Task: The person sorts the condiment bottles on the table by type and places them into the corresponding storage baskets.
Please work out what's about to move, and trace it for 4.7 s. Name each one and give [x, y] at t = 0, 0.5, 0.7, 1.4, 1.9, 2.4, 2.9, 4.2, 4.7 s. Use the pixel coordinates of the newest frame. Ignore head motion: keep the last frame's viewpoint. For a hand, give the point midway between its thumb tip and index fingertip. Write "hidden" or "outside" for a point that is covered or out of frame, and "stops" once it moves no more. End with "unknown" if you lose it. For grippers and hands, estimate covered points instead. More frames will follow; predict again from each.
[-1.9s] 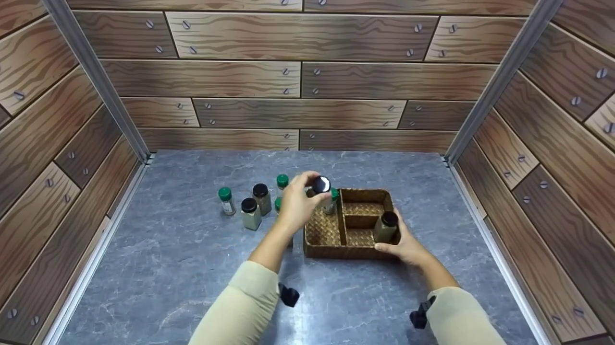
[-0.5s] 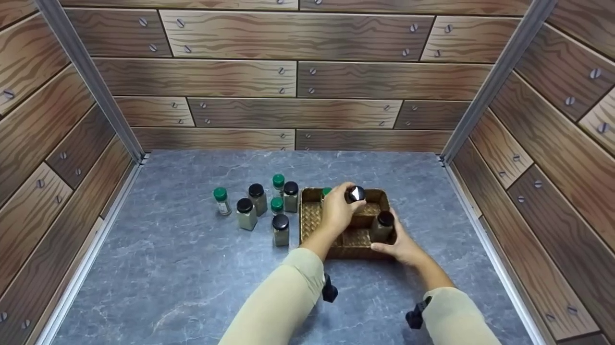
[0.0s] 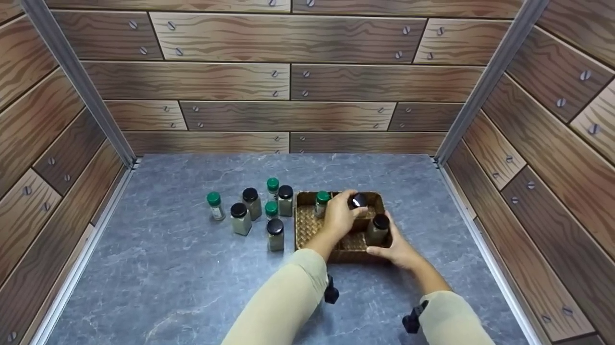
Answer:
black-capped spice jar: [357, 203] [359, 205] [361, 204] [368, 203] stops
left hand: [369, 203] [371, 205] [373, 204] [378, 201] [381, 199] [381, 199] [379, 195] [340, 225] [299, 234]

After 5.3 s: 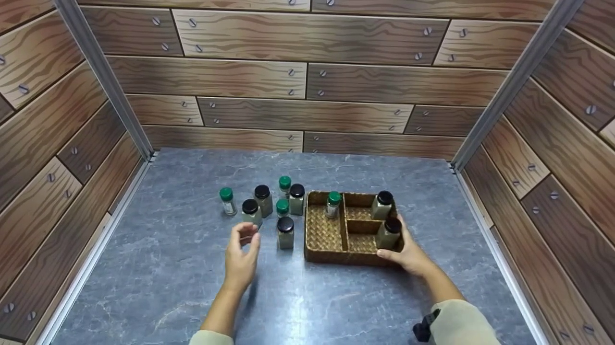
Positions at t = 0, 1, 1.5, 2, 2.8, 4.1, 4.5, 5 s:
left hand: [266, 232] [252, 219] [260, 207] [264, 210] [264, 212] [259, 217] [259, 215] [265, 212]

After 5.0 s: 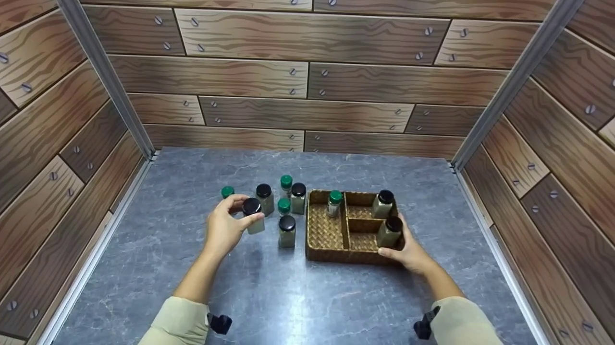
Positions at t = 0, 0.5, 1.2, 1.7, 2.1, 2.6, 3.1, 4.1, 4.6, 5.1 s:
black-capped spice jar: [253, 215] [270, 213] [300, 208] [324, 210] [338, 209] [351, 205] [357, 199] [369, 207] [369, 204] [371, 203]
left hand: [267, 211] [284, 209] [315, 205] [339, 206] [354, 206] [366, 200] [372, 196] [376, 207] [375, 203] [377, 199]

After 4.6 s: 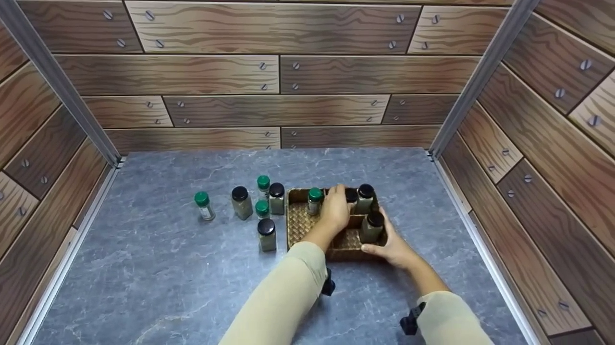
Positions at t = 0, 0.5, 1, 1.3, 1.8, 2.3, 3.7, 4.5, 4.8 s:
left hand: [357, 198] [358, 193] [360, 194] [360, 195] [358, 200] [351, 212] [245, 245] [215, 227] [212, 211]

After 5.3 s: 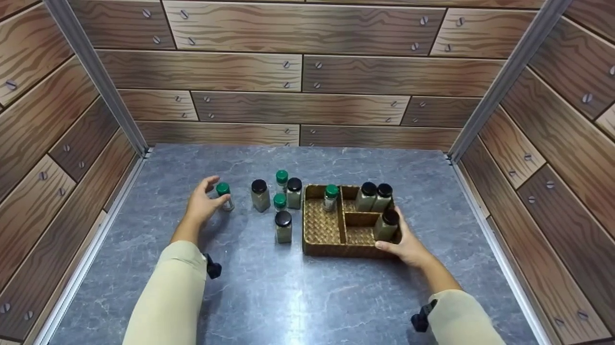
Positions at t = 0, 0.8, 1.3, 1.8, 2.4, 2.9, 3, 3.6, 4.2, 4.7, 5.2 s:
small green-capped spice bottle: [225, 196] [226, 197] [223, 198] [220, 205] [230, 216] [243, 213] [247, 213] [280, 208] [311, 211] [325, 217] [331, 212]
left hand: [236, 190] [238, 193] [237, 195] [233, 204] [241, 213] [255, 210] [259, 210] [292, 205] [322, 211] [336, 217] [341, 210]

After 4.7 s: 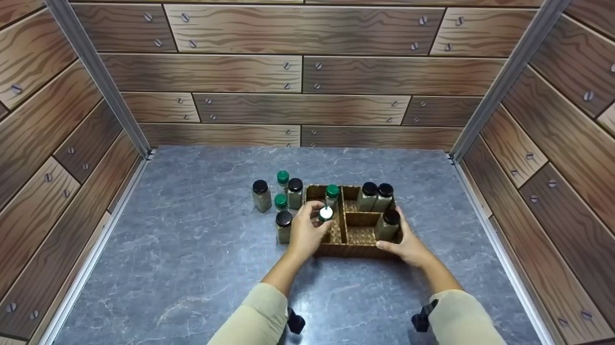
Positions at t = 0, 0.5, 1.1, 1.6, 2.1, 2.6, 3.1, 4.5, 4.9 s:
left hand: [336, 217] [342, 210] [344, 208] [343, 206] [344, 205] [344, 204] [341, 209] [296, 223] [296, 224]

